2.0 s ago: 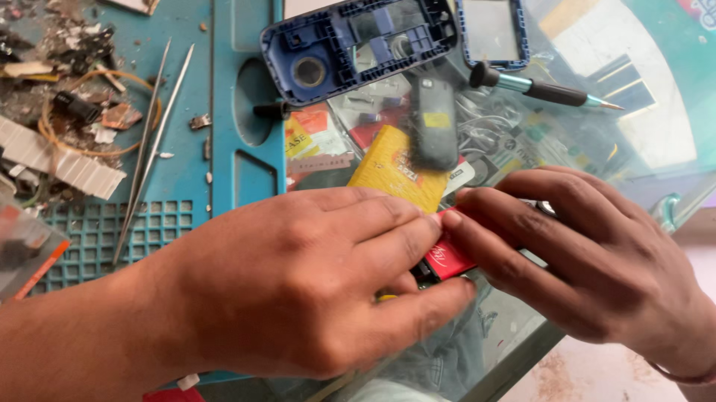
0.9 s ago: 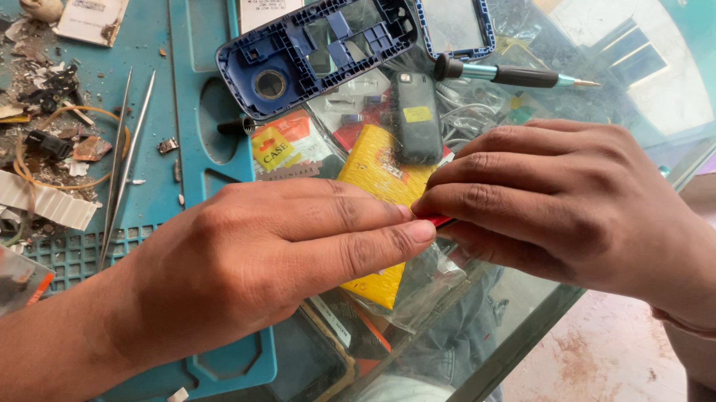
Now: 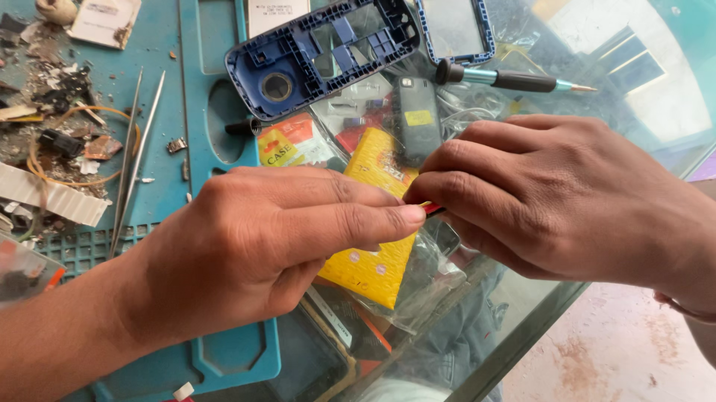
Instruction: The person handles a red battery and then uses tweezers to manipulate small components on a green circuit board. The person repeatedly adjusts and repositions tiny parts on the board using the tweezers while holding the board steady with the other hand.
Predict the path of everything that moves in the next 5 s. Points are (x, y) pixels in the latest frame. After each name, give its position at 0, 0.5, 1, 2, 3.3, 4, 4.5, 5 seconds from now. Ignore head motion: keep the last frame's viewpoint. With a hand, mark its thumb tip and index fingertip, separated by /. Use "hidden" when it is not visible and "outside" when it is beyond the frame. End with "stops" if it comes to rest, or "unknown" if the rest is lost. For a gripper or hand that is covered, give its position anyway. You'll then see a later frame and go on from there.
left hand: (351, 239)/(416, 219) (343, 228)/(403, 212) (340, 220)/(402, 201) (334, 221)/(401, 204) (338, 227)/(397, 211) (341, 225)/(396, 217) (334, 227)/(396, 215) (333, 226)/(401, 214)
right hand: (449, 232)/(426, 190) (451, 219)/(434, 187) (455, 217)/(433, 184) (459, 223)/(434, 181) (460, 227)/(433, 186) (438, 233)/(427, 192) (445, 230)/(428, 194) (447, 230)/(429, 193)

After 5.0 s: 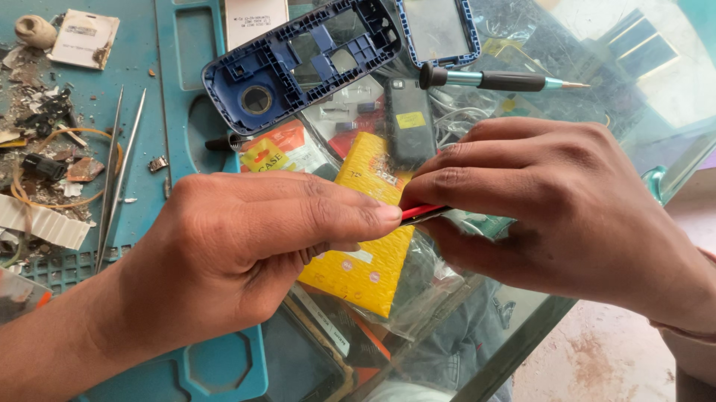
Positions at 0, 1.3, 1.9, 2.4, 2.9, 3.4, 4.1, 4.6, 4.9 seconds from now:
red phone battery: (416, 211) (413, 211) (417, 210) (417, 211) (417, 212) (412, 211) (411, 210) (404, 213) (401, 212)

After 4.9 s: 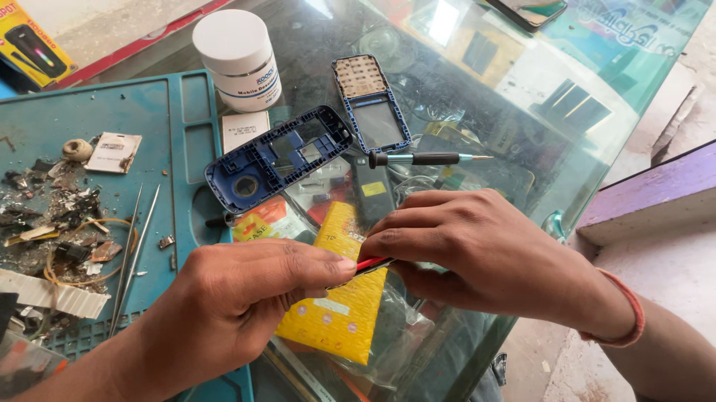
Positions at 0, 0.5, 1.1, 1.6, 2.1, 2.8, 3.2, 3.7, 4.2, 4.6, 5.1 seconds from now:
red phone battery: (370, 262) (372, 263) (374, 269) (397, 283) (405, 304) (322, 210) (318, 225) stops
green circuit board: (373, 269) (374, 269) (373, 273) (433, 278) (426, 277) (391, 295) (398, 291) (389, 294) (382, 295) (392, 293) (390, 285)
metal tweezers: (131, 260) (131, 260) (131, 260) (131, 260) (131, 260) (131, 260) (131, 260) (131, 260) (78, 338) (132, 229) (257, 238)
left hand: (296, 292)/(344, 270) (296, 292)/(346, 268) (303, 295)/(351, 274) (321, 355)/(344, 322) (382, 370)/(372, 273) (312, 268)/(285, 193) (158, 269)/(162, 262) (124, 265)/(111, 258) (111, 278)/(126, 238) (129, 240)/(173, 216) (257, 284)/(265, 260)
right hand: (398, 275)/(367, 247) (393, 275)/(371, 252) (390, 280)/(368, 252) (445, 347)/(396, 252) (435, 320)/(395, 210) (452, 313)/(401, 216) (444, 294)/(398, 224) (428, 345)/(371, 254) (408, 325)/(365, 265) (411, 326)/(372, 264) (408, 314)/(376, 255)

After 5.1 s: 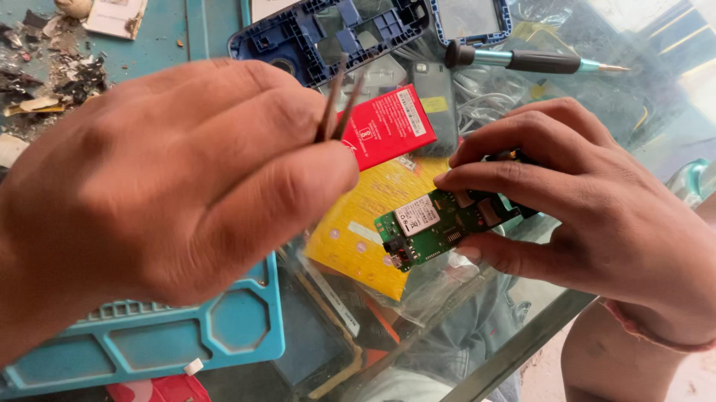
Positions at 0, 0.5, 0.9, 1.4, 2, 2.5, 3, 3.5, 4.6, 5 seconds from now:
metal tweezers: (333, 117) (310, 342) (318, 352) (310, 342) (323, 341) (366, 272) (363, 275) (362, 282) (323, 336) (318, 339)
left hand: (315, 184)/(338, 151) (361, 324)/(358, 299) (360, 329)/(361, 298) (360, 322)/(367, 293) (348, 313)/(365, 291) (353, 319)/(360, 291) (356, 321)/(352, 304) (351, 326)/(342, 314) (351, 298)/(359, 290) (349, 292)/(360, 287)

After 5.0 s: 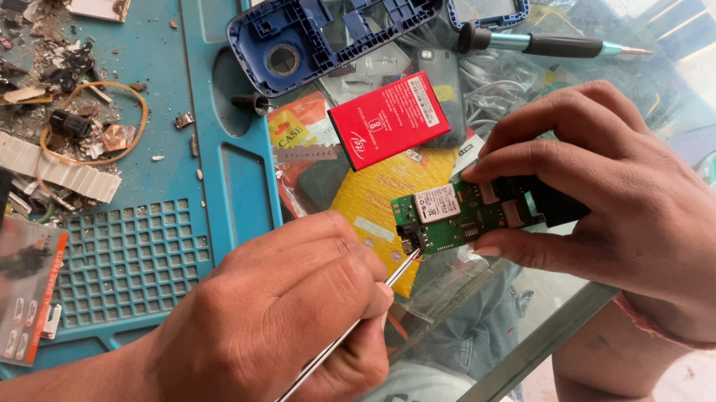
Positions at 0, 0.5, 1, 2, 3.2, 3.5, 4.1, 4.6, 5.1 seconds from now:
green circuit board: (482, 207) (480, 207) (490, 185) (502, 183) (469, 213) (473, 215) (466, 222) stops
metal tweezers: (338, 341) (288, 334) (198, 312) (246, 277) (375, 319) (369, 335) (373, 357) (349, 328) (329, 306)
left hand: (365, 287)/(379, 282) (353, 291)/(342, 285) (333, 288)/(311, 286) (364, 275)/(352, 270) (395, 358)/(382, 346) (380, 376)/(363, 360) outside/(356, 401) (350, 384)/(336, 371) (367, 370)/(335, 334)
right hand: (489, 251)/(479, 169) (488, 247)/(475, 166) (490, 222)/(492, 150) (551, 128)/(549, 99) (517, 265)/(485, 179) (554, 262)/(497, 178) (556, 268)/(510, 174) (558, 265)/(516, 171) (548, 263)/(507, 179)

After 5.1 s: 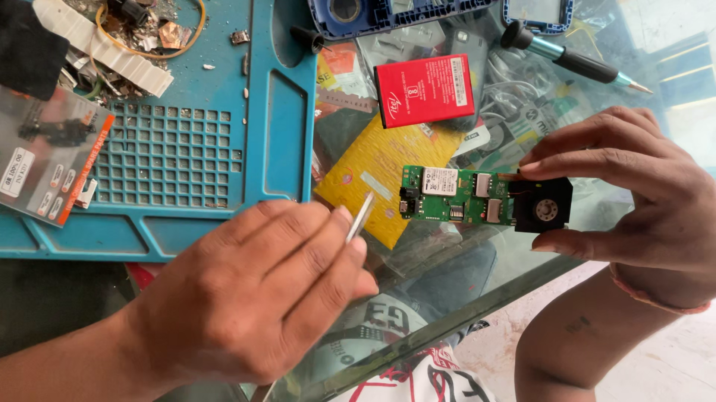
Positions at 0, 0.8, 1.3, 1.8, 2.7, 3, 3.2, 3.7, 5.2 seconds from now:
green circuit board: (484, 199) (475, 185) (493, 176) (479, 200) (472, 195) stops
metal tweezers: (356, 227) (354, 236) (358, 377) (348, 337) (356, 311) (356, 311) (356, 315) (356, 316) (353, 308)
left hand: (377, 289)/(356, 251) (353, 277)/(339, 253) (397, 314)/(400, 308) (405, 305)/(399, 291) (397, 280)/(389, 264) (398, 285)/(386, 267) (396, 286)/(389, 269) (396, 290)/(388, 273) (394, 286)/(382, 270)
right hand: (543, 252)/(534, 166) (537, 193)/(515, 179) (529, 227)/(513, 159) (469, 246)/(466, 173) stops

